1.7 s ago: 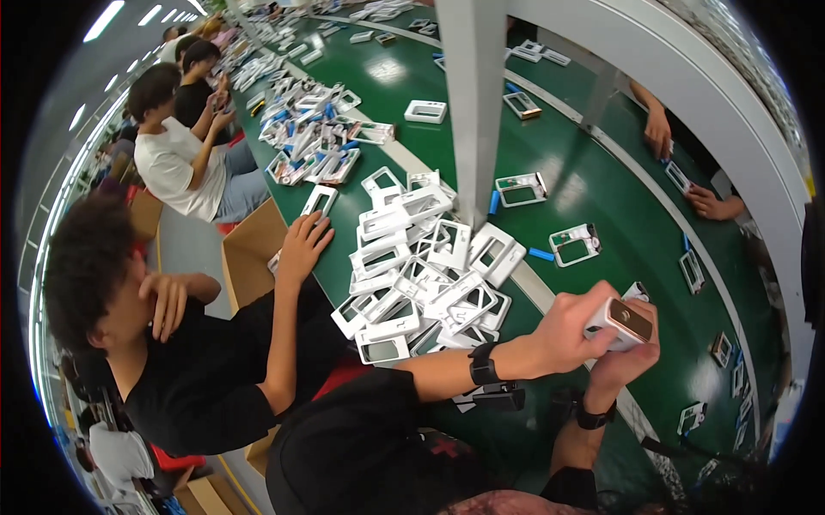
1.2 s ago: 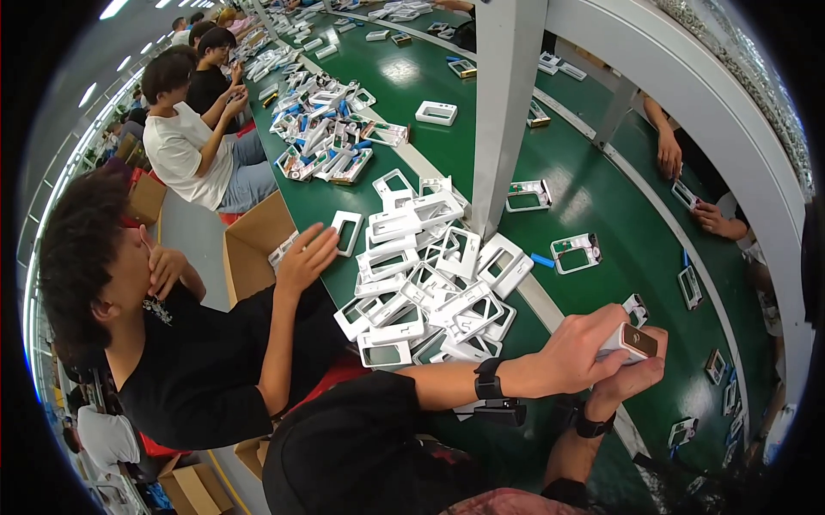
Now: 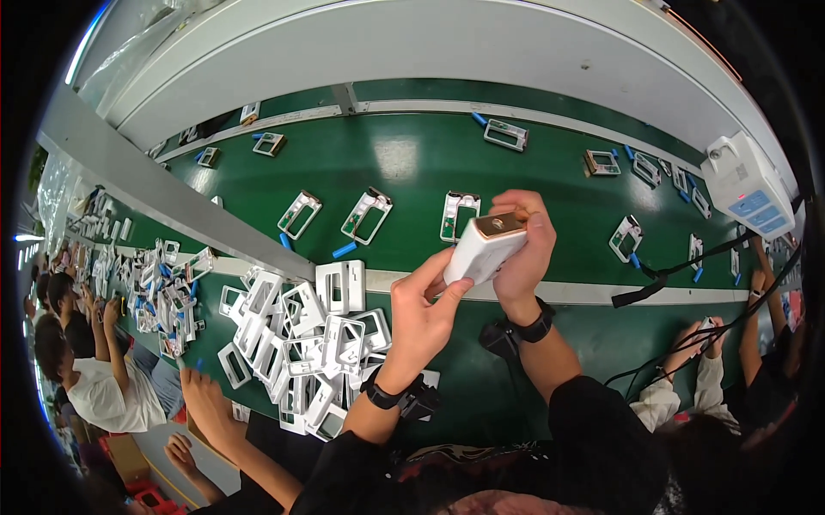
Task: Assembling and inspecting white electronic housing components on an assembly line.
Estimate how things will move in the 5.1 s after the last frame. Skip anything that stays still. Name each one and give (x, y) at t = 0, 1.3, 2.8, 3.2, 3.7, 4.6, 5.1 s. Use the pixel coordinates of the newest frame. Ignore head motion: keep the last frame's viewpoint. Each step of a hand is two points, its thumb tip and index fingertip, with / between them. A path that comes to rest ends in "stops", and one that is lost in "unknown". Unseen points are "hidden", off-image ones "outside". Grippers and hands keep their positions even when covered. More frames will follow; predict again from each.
white assembled housing with copper end: (485, 248) (502, 255) (538, 264) (473, 269) (474, 249) (458, 260) (458, 260)
left hand: (466, 278)/(459, 246) (457, 266)/(461, 248) (499, 264)/(485, 232) (490, 279)/(481, 247) (489, 280)/(473, 239) (398, 437)/(389, 424) (405, 429)/(396, 414)
right hand: (535, 213)/(493, 207) (519, 238)/(503, 203) (573, 211)/(537, 236) (534, 202)/(510, 234) (503, 186)/(496, 209) (447, 317)/(456, 293) (441, 418)/(440, 380)

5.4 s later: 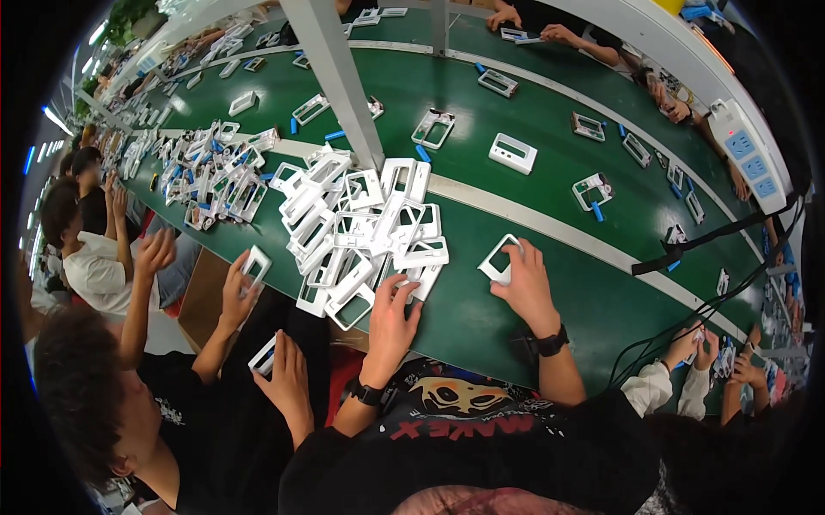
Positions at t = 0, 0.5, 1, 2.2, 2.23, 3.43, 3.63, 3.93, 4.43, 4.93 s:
white housing half with circuit board and blue battery: (592, 192) (592, 192) (592, 192) (562, 177) (562, 177) (582, 178) (580, 178) (581, 181) stops
white housing cover shell: (501, 259) (517, 252) (519, 256) (537, 262) stops
left hand: (419, 307)/(416, 288) (503, 293)/(495, 229) (510, 287)/(504, 238) (555, 205)/(546, 167) (554, 203)/(546, 165) (549, 215)/(558, 154) (544, 212)/(559, 157) (549, 217)/(564, 161) stops
right hand: (496, 287)/(506, 254) (535, 264)/(505, 246) (558, 242)/(551, 238) (573, 171)/(574, 168) (572, 171)/(573, 168) (599, 184)/(606, 168) (598, 187)/(606, 171) (597, 188)/(605, 173) (601, 182)/(594, 164) (600, 180)/(571, 162)

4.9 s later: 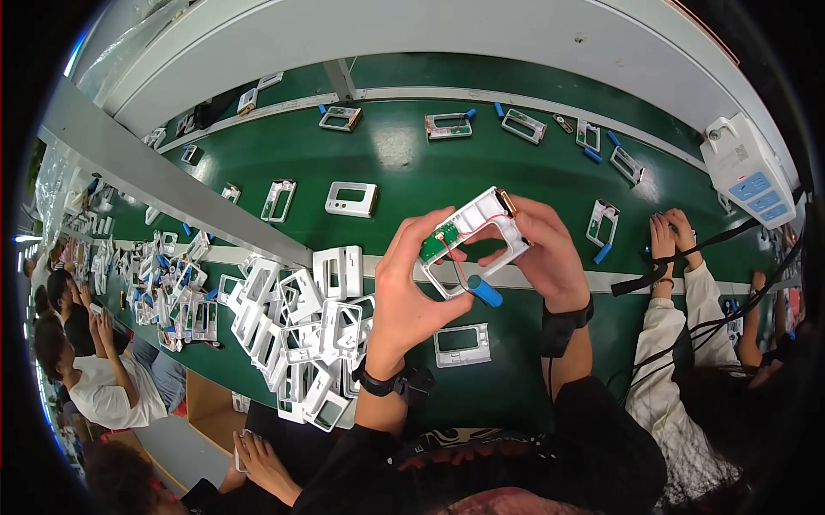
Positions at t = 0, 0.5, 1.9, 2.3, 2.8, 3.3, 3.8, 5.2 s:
white housing half with circuit board and blue battery: (473, 243) (476, 247) (550, 258) (545, 275) (518, 255) (533, 247) (538, 247) (525, 250)
left hand: (464, 286)/(450, 212) (465, 298)/(454, 217) (545, 311)/(528, 235) (550, 313)/(535, 237) (540, 312)/(514, 230) (548, 306)/(522, 226) (547, 318)/(523, 229) (496, 267)/(495, 238)
right hand: (516, 213)/(476, 199) (531, 239)/(515, 219) (499, 307)/(580, 214) (581, 254)/(587, 201) (567, 242)/(569, 189) (590, 218)/(576, 184) (589, 219)/(578, 184) (524, 203)/(513, 186)

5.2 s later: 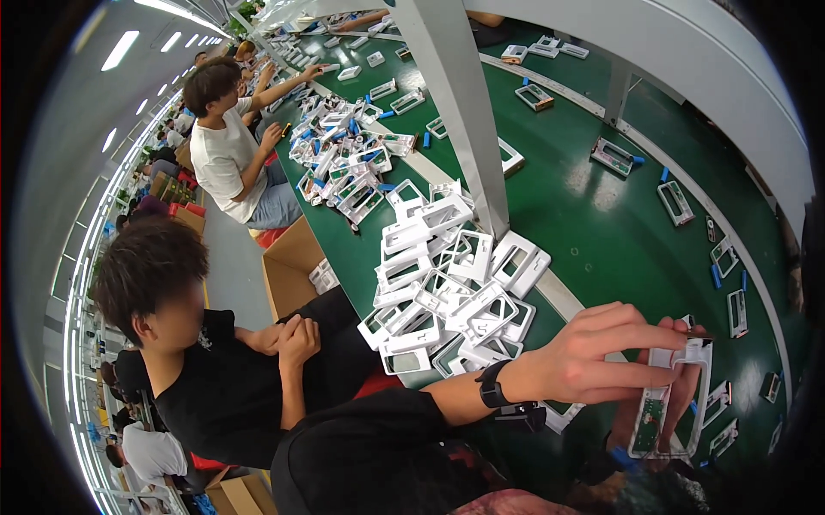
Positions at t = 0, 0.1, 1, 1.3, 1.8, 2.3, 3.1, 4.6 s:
white housing half with circuit board and blue battery: (670, 402) (670, 399) (674, 398) (715, 391) (716, 375) (701, 368) (728, 373) (684, 367)
white housing cover shell: (562, 415) (562, 415) (562, 415) (562, 415) (558, 410) (598, 350) (643, 344) (632, 331)
left hand: (643, 390)/(662, 372) (643, 387)/(661, 373) (641, 394)/(660, 381) (604, 410)/(638, 364) (532, 420)/(570, 390) (576, 388)/(588, 326) (635, 381)/(639, 305) (628, 356)/(641, 283)
right hand: (689, 349)/(691, 324) (690, 345)/(690, 321) (677, 356)/(692, 317) (712, 399)/(746, 330) (674, 392)/(765, 338) (651, 383)/(751, 329) (683, 355)/(767, 371) (630, 396)/(728, 317)

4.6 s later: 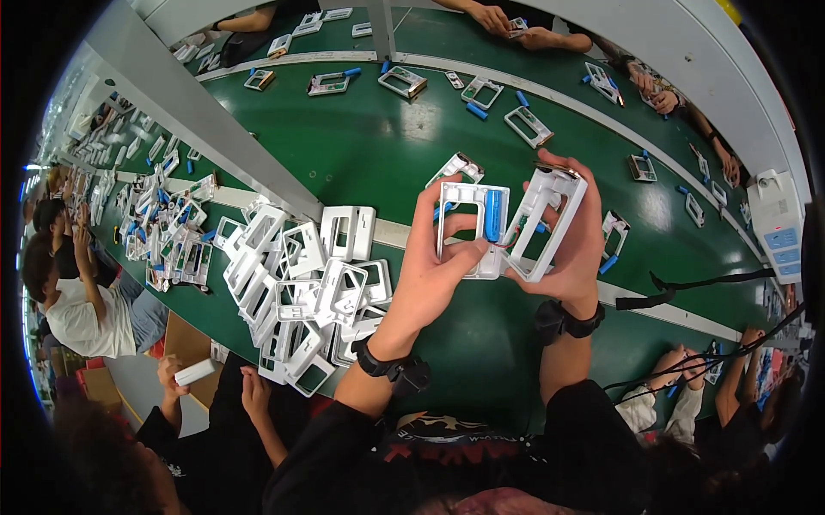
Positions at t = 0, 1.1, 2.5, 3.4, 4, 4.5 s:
white housing half with circuit board and blue battery: (544, 223) (545, 230) (523, 232) (506, 251) (499, 252) (496, 250)
white housing cover shell: (472, 223) (450, 231) (443, 235) (450, 230) stops
left hand: (482, 246)/(454, 177) (474, 231)/(437, 175) (461, 222)/(454, 179) (479, 246)/(463, 185) (490, 258)/(469, 190) (475, 247)/(469, 187)
right hand: (508, 277)/(564, 155) (495, 268)/(575, 165) (499, 262)/(537, 170) (488, 287)/(511, 186) (498, 284)/(505, 187) (499, 284)/(501, 187)

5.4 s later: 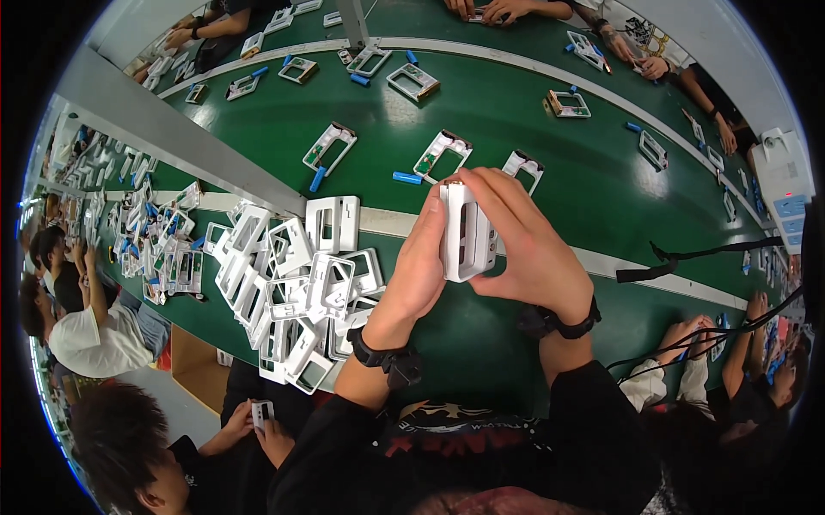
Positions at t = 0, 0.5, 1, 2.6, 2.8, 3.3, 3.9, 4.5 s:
white housing half with circuit board and blue battery: (469, 232) (494, 240) (537, 281) (478, 264) (489, 261) (570, 244) (578, 257) (594, 278)
white housing cover shell: (452, 232) (479, 241) (525, 278) (466, 260) (476, 257) (560, 239) (569, 253) (585, 274)
small copper end cap: (346, 57) (346, 57) (346, 57) (346, 57) (346, 57) (346, 57) (427, 184) (528, 378)
left hand: (434, 196)/(462, 178) (470, 210)/(492, 187) (524, 244)/(542, 226) (448, 165)/(439, 147) (397, 59)/(377, 54) (338, 68)/(336, 64) (361, 65)/(363, 60) (496, 350)/(495, 324)
right hand: (483, 271)/(467, 175) (503, 279)/(488, 189) (528, 315)/(546, 236) (463, 296)/(494, 211) (471, 296)/(504, 210) (538, 283)/(592, 194) (549, 299)/(615, 194) (552, 318)/(633, 208)

